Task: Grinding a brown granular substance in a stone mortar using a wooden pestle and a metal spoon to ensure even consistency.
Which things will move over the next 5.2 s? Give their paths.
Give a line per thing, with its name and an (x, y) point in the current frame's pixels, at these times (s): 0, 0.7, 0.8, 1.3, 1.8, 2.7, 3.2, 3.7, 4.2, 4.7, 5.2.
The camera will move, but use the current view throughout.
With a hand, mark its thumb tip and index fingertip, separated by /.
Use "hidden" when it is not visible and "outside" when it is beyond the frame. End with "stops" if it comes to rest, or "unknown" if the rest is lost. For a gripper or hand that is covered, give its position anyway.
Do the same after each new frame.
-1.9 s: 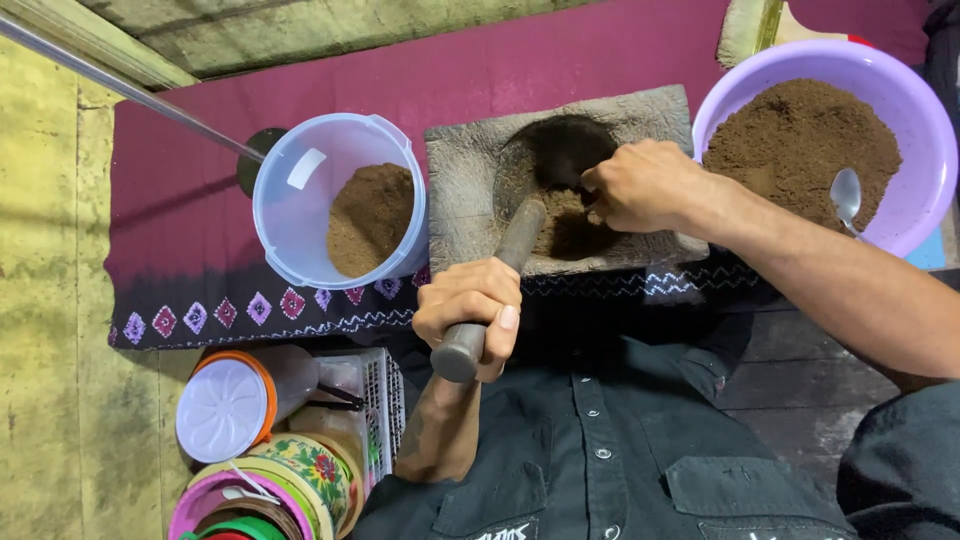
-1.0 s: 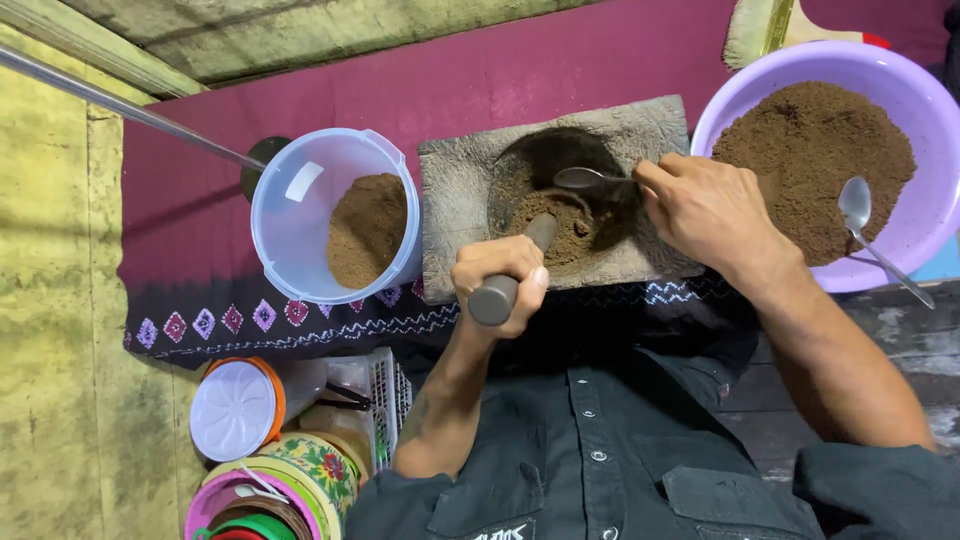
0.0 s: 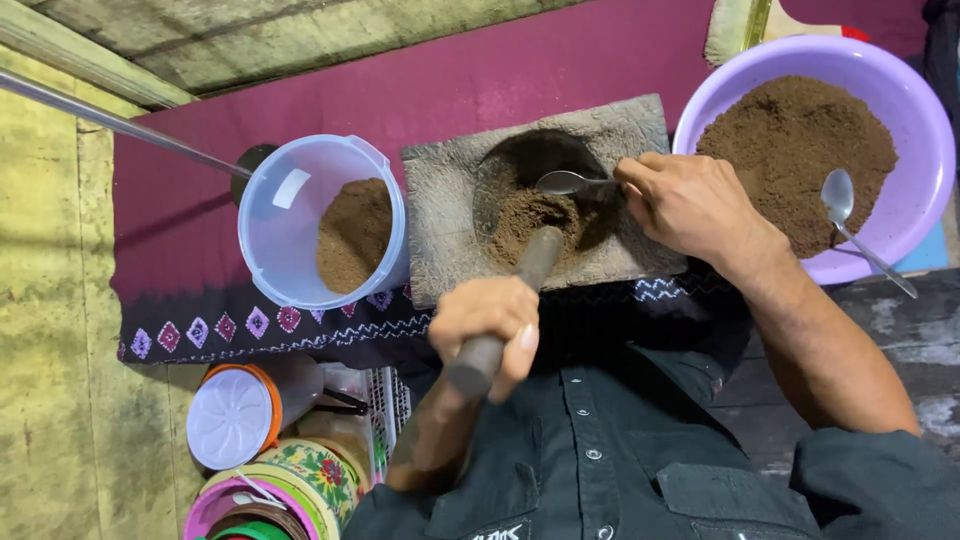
dark wooden pestle: (510, 307) (435, 307) (440, 309) (453, 303) (487, 286) (511, 296) (512, 286) (525, 278) (636, 207) (728, 238) (729, 244)
small metal spoon: (583, 183) (562, 190) (570, 168) (575, 214) (536, 200) (510, 225) (501, 235) (514, 226) (502, 199) (547, 202) (546, 243)
left hand: (539, 323)/(526, 356) (441, 318)/(436, 349) (453, 321)/(450, 350) (468, 318)/(461, 349) (518, 290)/(504, 317) (525, 307)/(513, 236) (491, 295)/(508, 260) (498, 274)/(508, 244) (490, 209)/(496, 191) (545, 199)/(547, 198) (520, 241)/(527, 258)
right hand: (634, 192)/(638, 183) (623, 177)/(597, 170) (634, 163)/(608, 154) (609, 206)/(627, 217) (567, 179)/(565, 178) (554, 279)/(509, 235) (484, 333)/(475, 294) (500, 320)/(499, 287) (665, 171)/(662, 201) (777, 266)/(774, 272) (777, 265)/(772, 277)

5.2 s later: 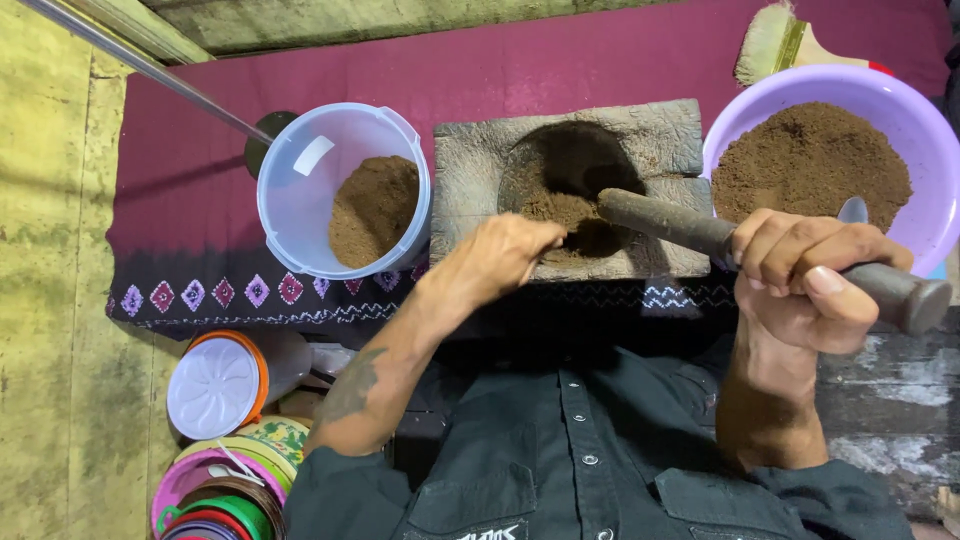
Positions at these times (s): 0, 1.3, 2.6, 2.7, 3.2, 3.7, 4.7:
dark wooden pestle: (765, 253) (748, 259) (664, 243) (664, 245) (626, 271) (686, 300) (625, 261)
small metal spoon: (567, 235) hidden (539, 185) stops
left hand: (541, 231)/(545, 249) (559, 203)/(556, 211) (525, 188)/(535, 180) (525, 190)/(533, 176) (525, 189)/(541, 183) (528, 186)/(544, 180) (529, 193)/(538, 174)
right hand: (813, 279)/(807, 290) (796, 289)/(777, 304) (670, 242)/(672, 269) (687, 247)/(682, 272) (618, 283)/(635, 314) (693, 331)/(713, 364) (609, 283)/(634, 301)

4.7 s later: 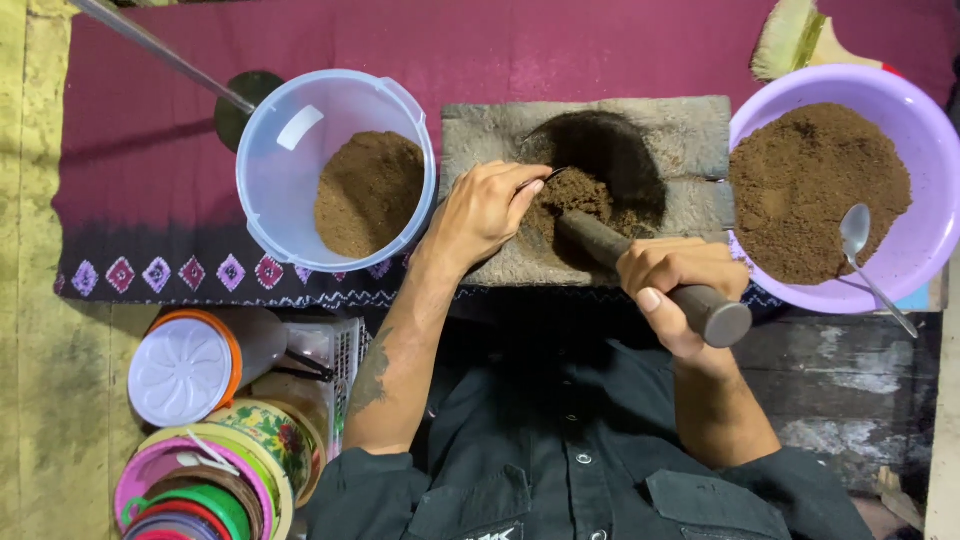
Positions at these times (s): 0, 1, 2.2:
dark wooden pestle: (653, 274) (717, 291) (763, 290)
small metal spoon: (550, 174) (542, 164) (564, 194)
left hand: (535, 188)/(546, 167) (529, 169)/(543, 152) (545, 202)/(561, 191)
right hand: (635, 298)/(659, 316) (714, 328)/(731, 347) (760, 318)/(780, 343)

